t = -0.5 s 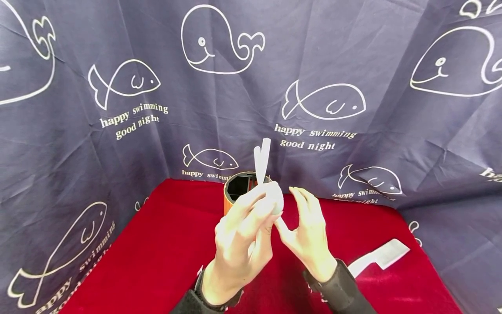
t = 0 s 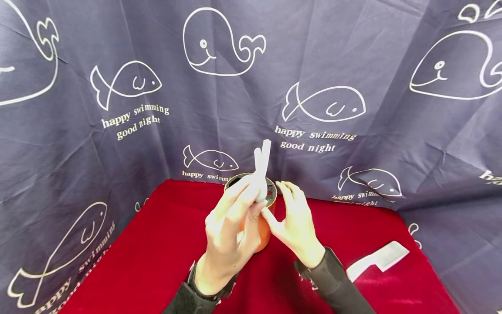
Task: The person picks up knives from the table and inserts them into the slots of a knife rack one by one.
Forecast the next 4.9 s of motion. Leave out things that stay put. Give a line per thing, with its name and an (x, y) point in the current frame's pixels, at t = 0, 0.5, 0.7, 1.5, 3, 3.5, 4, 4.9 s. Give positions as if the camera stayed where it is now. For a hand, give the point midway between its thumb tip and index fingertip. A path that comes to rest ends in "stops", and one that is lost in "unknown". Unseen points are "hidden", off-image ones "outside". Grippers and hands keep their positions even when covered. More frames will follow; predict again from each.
white-handled kitchen knife: (259, 189) (248, 181) (246, 177) (244, 172) (247, 171) (249, 172) stops
left hand: (258, 197) (246, 180) (242, 176) (240, 167) (244, 165) (246, 168) (246, 166) (249, 162)
right hand: (268, 197) (257, 195) stops

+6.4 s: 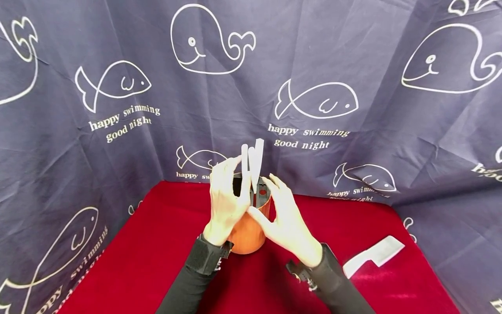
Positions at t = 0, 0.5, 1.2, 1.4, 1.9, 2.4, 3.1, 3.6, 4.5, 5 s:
left hand: (244, 167) (258, 206) (266, 246) (265, 252) (279, 272) (287, 286) (308, 308) (308, 309) (303, 305) (303, 305)
right hand: (254, 196) (276, 217) (302, 243) (302, 248) (308, 251) (324, 250) (346, 257) (354, 265) (355, 268) (361, 248)

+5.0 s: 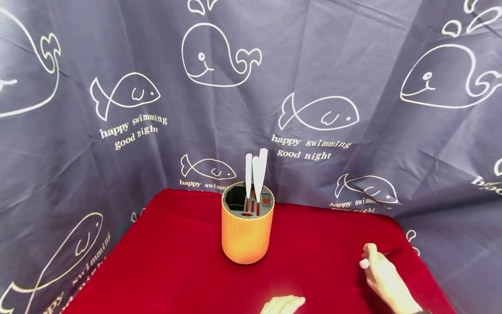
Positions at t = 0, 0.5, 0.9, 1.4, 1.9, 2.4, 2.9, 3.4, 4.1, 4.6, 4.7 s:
white-handled cleaver: (378, 257) (377, 245) (377, 241) (373, 235) (366, 235) (354, 240) (337, 254) (319, 264) (316, 270) (311, 273) (310, 273)
left hand: outside (305, 313) (304, 312) (300, 304) (297, 294) (301, 285) (309, 286) (307, 285) (306, 287) (303, 288) (300, 285)
right hand: (364, 258) (374, 249) (382, 244) (371, 238) (360, 238) (344, 239) (323, 253) (302, 265) (295, 273) (293, 276) (292, 276)

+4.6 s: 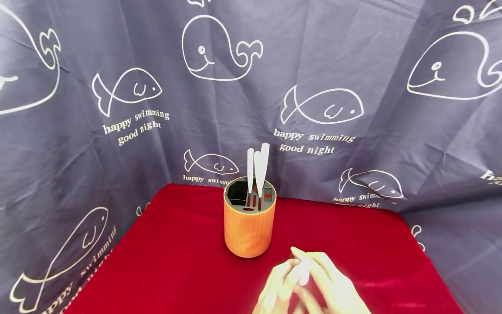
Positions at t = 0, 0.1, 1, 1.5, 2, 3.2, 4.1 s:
white-handled cleaver: (303, 273) (302, 272) (281, 255) (261, 242) (244, 232) (239, 204) (250, 188)
left hand: (302, 283) (298, 281) (281, 261) (264, 247) (244, 242) (233, 213) (244, 189)
right hand: (291, 272) (291, 272) (300, 235) (288, 210) (281, 206) (266, 201) (266, 202)

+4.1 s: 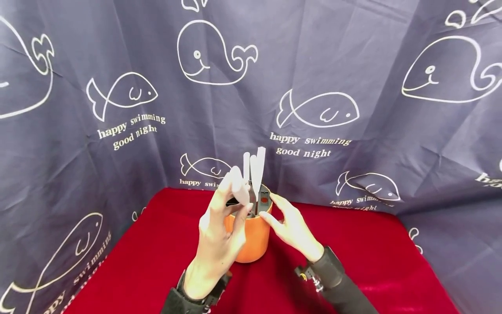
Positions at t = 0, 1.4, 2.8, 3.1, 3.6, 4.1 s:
white-handled cleaver: (244, 193) (252, 175) (255, 183) (257, 186) stops
left hand: (238, 194) (246, 169) (249, 182) (253, 188) (254, 187) (254, 183)

